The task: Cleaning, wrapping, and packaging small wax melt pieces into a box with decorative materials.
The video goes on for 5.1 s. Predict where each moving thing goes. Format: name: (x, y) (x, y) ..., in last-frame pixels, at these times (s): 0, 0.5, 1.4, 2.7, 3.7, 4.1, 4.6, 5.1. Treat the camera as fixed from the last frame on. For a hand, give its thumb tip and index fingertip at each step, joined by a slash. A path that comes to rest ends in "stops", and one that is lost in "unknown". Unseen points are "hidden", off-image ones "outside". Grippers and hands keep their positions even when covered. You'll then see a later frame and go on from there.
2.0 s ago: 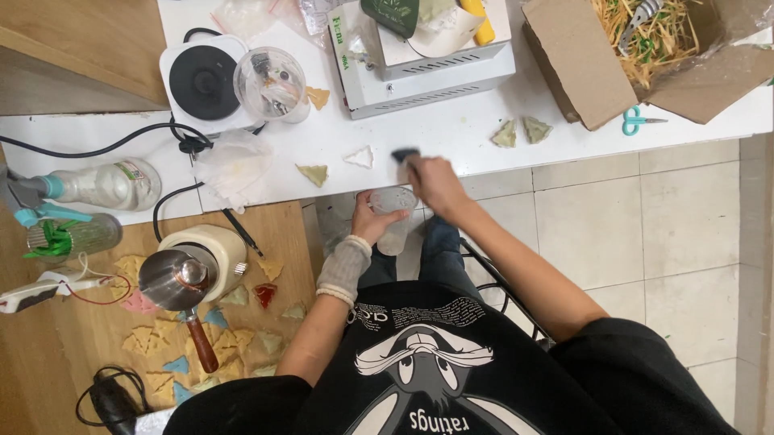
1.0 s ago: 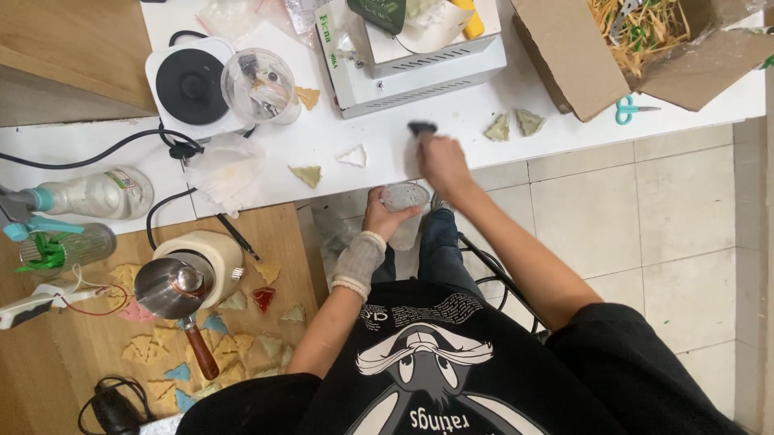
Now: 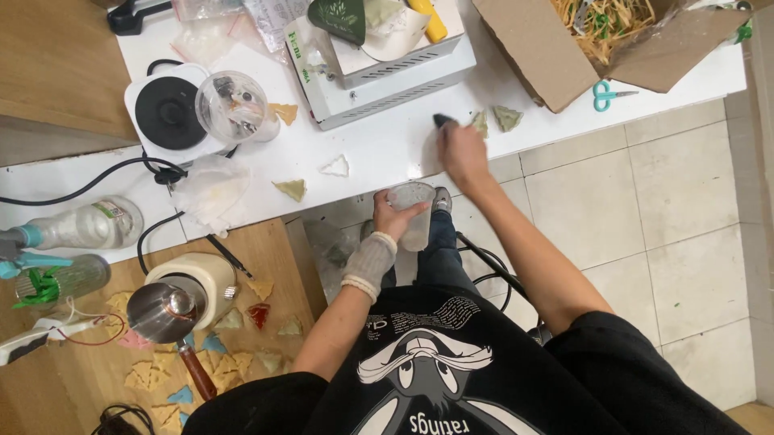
small black brush: (444, 124) (451, 122) (451, 91) (387, 204) (395, 197) (453, 174) (447, 118) (416, 130)
translucent plastic measuring cup: (414, 209) (419, 206) (420, 206) (393, 213) (392, 216) (421, 179) (400, 126) (387, 134)
left hand: (425, 207)/(385, 190) (434, 206)/(397, 186) (434, 210)/(395, 187) (409, 210)/(376, 191) (397, 225)/(367, 197) (431, 206)/(395, 150) (425, 147)/(370, 112) (415, 143)/(350, 112)
right hand: (441, 131)/(446, 133) (460, 131)/(462, 126) (456, 100)/(458, 97) (395, 197)/(395, 198) (409, 179)/(404, 186) (482, 164)/(475, 175) (455, 140)/(458, 134) (451, 110)/(446, 102)

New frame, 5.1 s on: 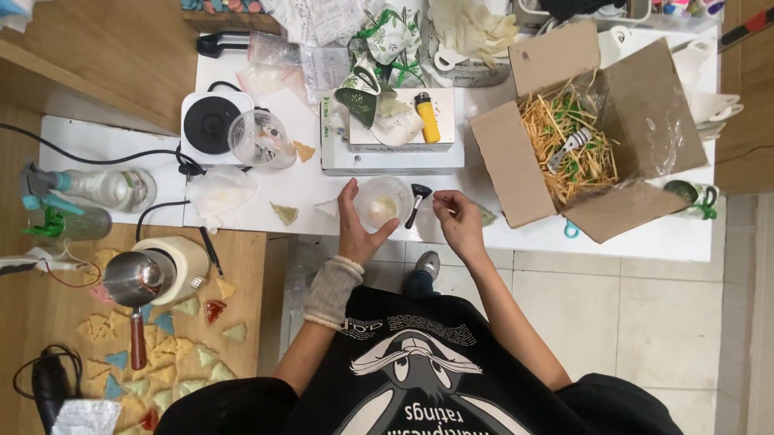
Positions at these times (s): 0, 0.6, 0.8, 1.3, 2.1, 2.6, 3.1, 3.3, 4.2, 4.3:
clump of tan shredded paper: hidden hidden hidden hidden (607, 116) (695, 88) (754, 67) (649, 96) (609, 114) (604, 115)
left hand: (396, 222)/(351, 180) (367, 145)/(321, 118) (405, 110)/(326, 50) (396, 124)/(341, 64) (598, 124)/(595, 102) (589, 143)/(575, 147) (616, 127)/(648, 86) (605, 73)/(640, 84) (572, 90)/(594, 88) (570, 85)/(594, 79)
right hand: (436, 204)/(436, 196) (424, 172)/(435, 175) (426, 158)/(433, 146) (553, 149)/(553, 141) (623, 113)/(623, 104) (741, 66)/(723, 66) outside (697, 79)/(696, 62) (648, 125)/(622, 101) (625, 141)/(598, 121)

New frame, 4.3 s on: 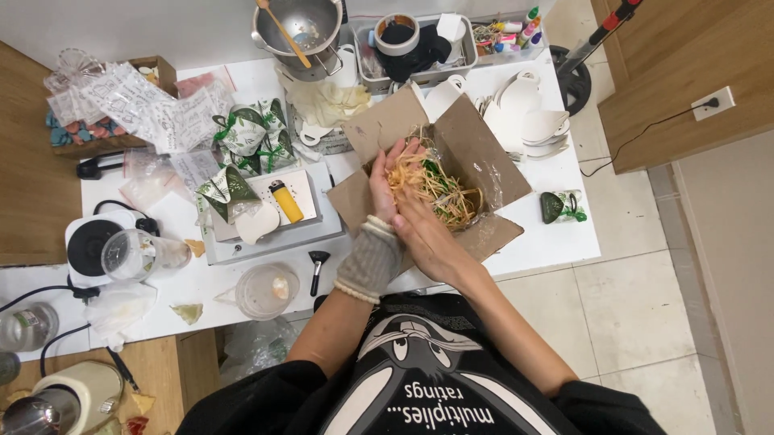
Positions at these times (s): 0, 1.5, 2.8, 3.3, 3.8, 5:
clump of tan shredded paper: (408, 176) (426, 183) (437, 166) (445, 179) (409, 174) (402, 183)
left hand: (379, 154)/(405, 138) (421, 164)/(434, 163) (371, 169)/(379, 162) (407, 187)/(414, 191) (389, 156)/(399, 141) (395, 166)/(402, 155)
right hand: (404, 210)/(399, 186) (422, 188)/(431, 151) (526, 153)/(517, 147) (522, 146)/(520, 137) (471, 195)/(459, 171) (402, 178)/(403, 143)

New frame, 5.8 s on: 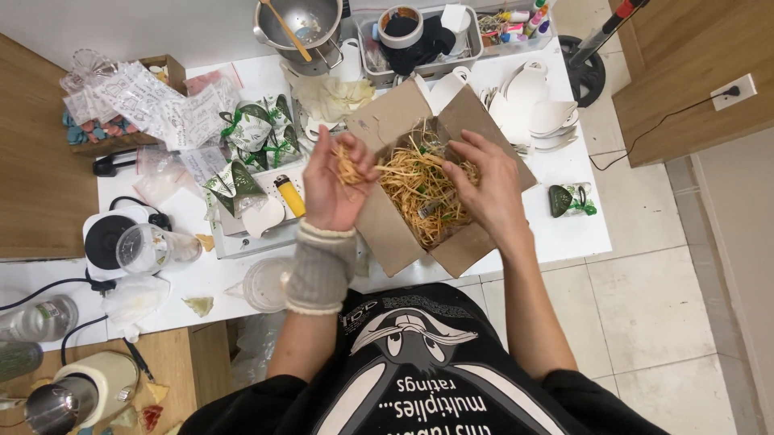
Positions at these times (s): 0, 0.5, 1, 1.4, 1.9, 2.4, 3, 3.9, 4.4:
green and white pyramid gift box: (244, 197) (244, 197) (244, 197) (244, 197) (244, 197) (238, 186) (333, 190) (251, 196) (249, 196)
clump of tan shredded paper: (350, 166) (390, 176) (407, 182) (402, 199) (334, 195) (341, 170) (356, 198) (265, 201) hidden
clump of tan shredded paper: hidden hidden hidden hidden hidden hidden hidden (414, 164) (434, 154)
left hand: (321, 130)/(348, 145) (384, 165)/(395, 126) (385, 151)/(423, 126) (393, 161)/(416, 149) (237, 192)/(156, 164) (248, 203)/(199, 158) (339, 210)/(313, 154) (257, 209)/(210, 179) (302, 189)/(282, 166)
right hand: (444, 175)/(447, 151) (403, 165)/(387, 128) (404, 167)/(402, 125) (387, 214)/(375, 145) (338, 203)/(334, 190) (353, 173)/(349, 152) (359, 200)/(361, 193) (426, 176)/(400, 159) (440, 141)/(442, 146)

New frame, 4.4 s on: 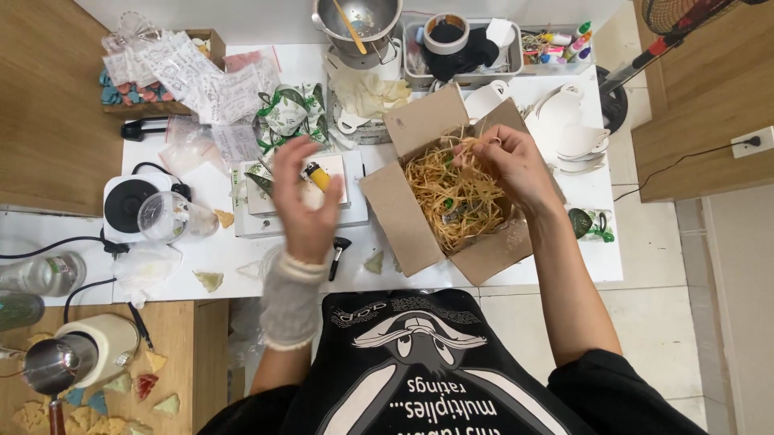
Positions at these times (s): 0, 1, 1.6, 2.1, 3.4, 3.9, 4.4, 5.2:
green and white pyramid gift box: (269, 181) (269, 181) (269, 181) (269, 181) (269, 181) (269, 181) (269, 181) (345, 174)
clump of tan shredded paper: (469, 157) (433, 163) (431, 162) (420, 173) (426, 154) (458, 167) (506, 138) (409, 171)
left hand: (337, 175)/(322, 149) (421, 136)/(445, 118) (407, 134)/(440, 121) (399, 119)/(424, 124) (406, 135)/(434, 115) (449, 162)/(464, 128) (419, 191)/(415, 153) (329, 166)/(325, 116)
right hand: (478, 144)/(479, 149) (434, 159)/(437, 115) (423, 201)/(419, 150) (466, 171)/(480, 135) (425, 199)/(420, 155) (458, 194)/(455, 164) (516, 139)/(513, 131) (427, 163)/(420, 151)

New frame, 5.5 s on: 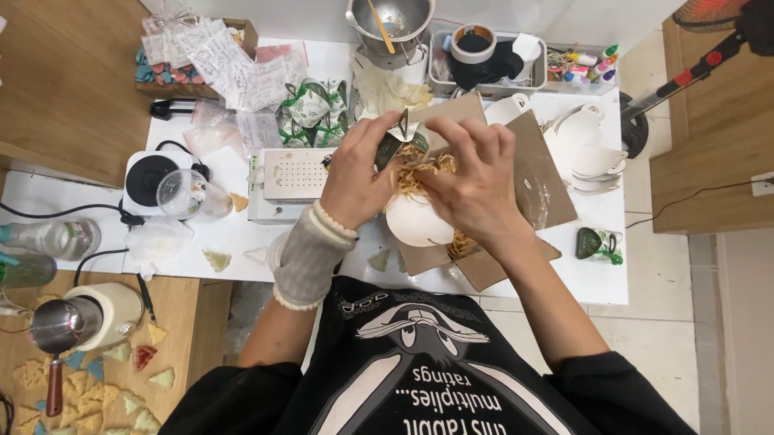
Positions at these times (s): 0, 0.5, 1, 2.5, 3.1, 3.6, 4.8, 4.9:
green and white pyramid gift box: (405, 166) (415, 167) (422, 166) (440, 180) (350, 203) (357, 233) (284, 168) (284, 168)
clump of tan shredded paper: (417, 172) (422, 178) (429, 173) (442, 187) hidden hidden hidden hidden
left hand: (393, 161)/(396, 112) (412, 157)/(409, 117) (416, 163)/(415, 122) (437, 191)/(429, 129) (324, 193)/(322, 168) (347, 220)/(351, 199) (260, 155)/(258, 141) (259, 158)/(258, 145)
right hand: (420, 183)/(421, 170) (444, 190)/(440, 172) (437, 192)/(444, 121) (444, 187)/(450, 128) (390, 222)/(393, 205) (369, 228)/(362, 214) (446, 177)/(448, 173) (476, 166)/(476, 163)

